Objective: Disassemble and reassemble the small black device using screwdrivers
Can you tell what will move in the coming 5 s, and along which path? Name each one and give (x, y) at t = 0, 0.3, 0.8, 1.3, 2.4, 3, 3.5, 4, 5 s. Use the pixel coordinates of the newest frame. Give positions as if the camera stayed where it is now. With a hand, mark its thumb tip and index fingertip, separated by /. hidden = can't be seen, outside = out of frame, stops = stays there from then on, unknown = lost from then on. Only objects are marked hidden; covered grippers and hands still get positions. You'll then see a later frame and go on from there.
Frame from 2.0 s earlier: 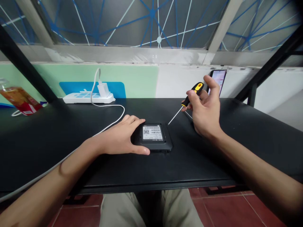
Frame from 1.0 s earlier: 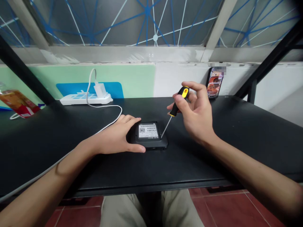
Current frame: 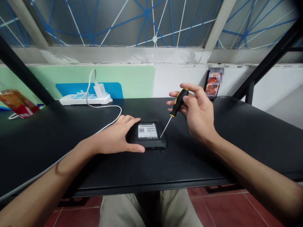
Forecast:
yellow and black screwdriver: (175, 111) (174, 111) (173, 111) (173, 112) (174, 111) (177, 106) (162, 113) stops
black device cover with white label: (148, 133) (148, 133) (148, 133) (148, 133) (148, 133) (149, 133) (156, 137) stops
left hand: (144, 149)/(141, 120) (144, 149)/(142, 120) (144, 150)/(141, 120) (144, 149)/(142, 120) (144, 150)/(140, 120) (146, 149)/(140, 119) (156, 155)/(149, 123) stops
right hand: (183, 92)/(180, 87) (176, 95)/(179, 87) (179, 91)/(179, 89) (182, 92)/(179, 89) (179, 96)/(178, 86) (180, 93)/(184, 80) (165, 101)/(172, 87) (165, 101)/(171, 90) (171, 98)/(169, 88)

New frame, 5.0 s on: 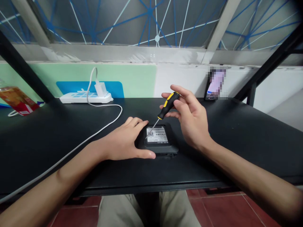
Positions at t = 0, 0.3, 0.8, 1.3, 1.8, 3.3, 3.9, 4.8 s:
yellow and black screwdriver: (163, 113) (164, 114) (164, 114) (163, 114) (164, 114) (178, 120) (189, 126) (189, 126)
black device cover with white label: (158, 137) (158, 138) (158, 137) (157, 138) (157, 138) (151, 132) stops
left hand: (155, 156)/(151, 123) (155, 155)/(151, 124) (156, 155)/(150, 123) (154, 155)/(148, 123) (155, 155)/(149, 123) (148, 148)/(143, 119) stops
right hand: (173, 98)/(171, 88) (170, 99)/(172, 91) (171, 99)/(172, 89) (175, 97)/(171, 90) (176, 98)/(170, 89) (169, 114)/(169, 107) (169, 110)/(173, 109) (196, 129)/(208, 134)

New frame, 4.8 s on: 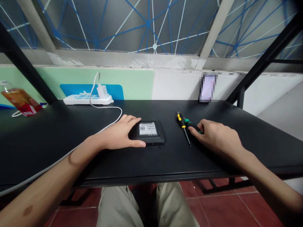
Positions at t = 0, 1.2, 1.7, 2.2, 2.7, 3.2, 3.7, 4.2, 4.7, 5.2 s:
green and black screwdriver: (190, 124) (182, 112) (183, 113) (173, 116) (190, 123) (197, 98) (182, 109) (182, 109) (182, 109) (174, 107)
right hand: (190, 128)/(200, 133) (190, 99)/(191, 93) (193, 100)/(197, 91) (177, 106)/(180, 91) (200, 120)/(208, 112) (207, 91)/(212, 84) (192, 100)/(194, 93) (191, 100)/(194, 92) (190, 100)/(194, 94) (177, 99)/(179, 88)

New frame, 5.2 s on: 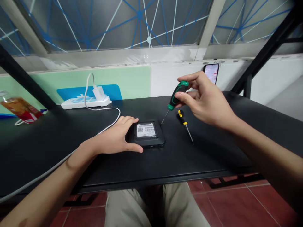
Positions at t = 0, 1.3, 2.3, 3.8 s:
green and black screwdriver: (173, 103) (188, 122) (189, 117) (202, 115)
right hand: (175, 95)/(177, 82) (196, 123)/(195, 118) (198, 117)/(197, 111) (208, 120)/(215, 119)

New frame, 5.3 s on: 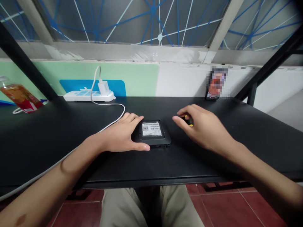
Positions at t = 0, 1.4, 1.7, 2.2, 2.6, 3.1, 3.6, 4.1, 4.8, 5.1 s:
black device cover with white label: (152, 132) (153, 133) (154, 133) (153, 133) (151, 133) (151, 134) (150, 133) (149, 125) (157, 114) (155, 117)
left hand: (149, 148)/(145, 118) (149, 154)/(147, 116) (149, 155)/(146, 115) (148, 153)/(146, 114) (147, 153)/(145, 112) (145, 150)/(145, 112) (145, 151)/(146, 116) (145, 145)/(143, 103) (153, 136)/(150, 93) (151, 139)/(151, 97)
right hand: (175, 118)/(179, 118) (156, 107)/(162, 121) (157, 123)/(157, 115) (166, 156)/(156, 116) (164, 157)/(155, 115) (163, 159)/(154, 118) (159, 156)/(153, 117) (160, 152)/(152, 109) (164, 134)/(163, 90) (163, 138)/(163, 93)

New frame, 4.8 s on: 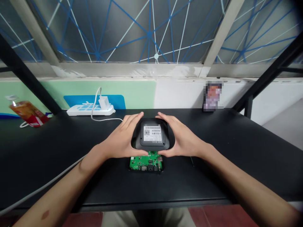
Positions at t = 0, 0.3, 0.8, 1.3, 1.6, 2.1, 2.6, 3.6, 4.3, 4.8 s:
black device cover with white label: (152, 134) (151, 137) (158, 129) (161, 125) (159, 128) (157, 133) (160, 135) (157, 127) (155, 131) (155, 133)
device base with green circuit board: (146, 161) (146, 161) (146, 161) (144, 156) (126, 154) (123, 159) stops
left hand: (149, 155)/(146, 114) (147, 158)/(147, 118) (148, 154)/(136, 113) (141, 176)/(145, 131) (120, 173)/(127, 129) (151, 155)/(154, 116) (160, 149)/(166, 116) (161, 147)/(158, 106) (151, 145)/(148, 111) (148, 149)/(149, 118)
right hand: (160, 153)/(158, 112) (159, 157)/(157, 116) (163, 148)/(166, 108) (165, 142)/(170, 106) (164, 146)/(167, 108) (161, 151)/(164, 110) (161, 153)/(167, 109) (156, 153)/(166, 106) (159, 150)/(164, 110) (162, 148)/(162, 111)

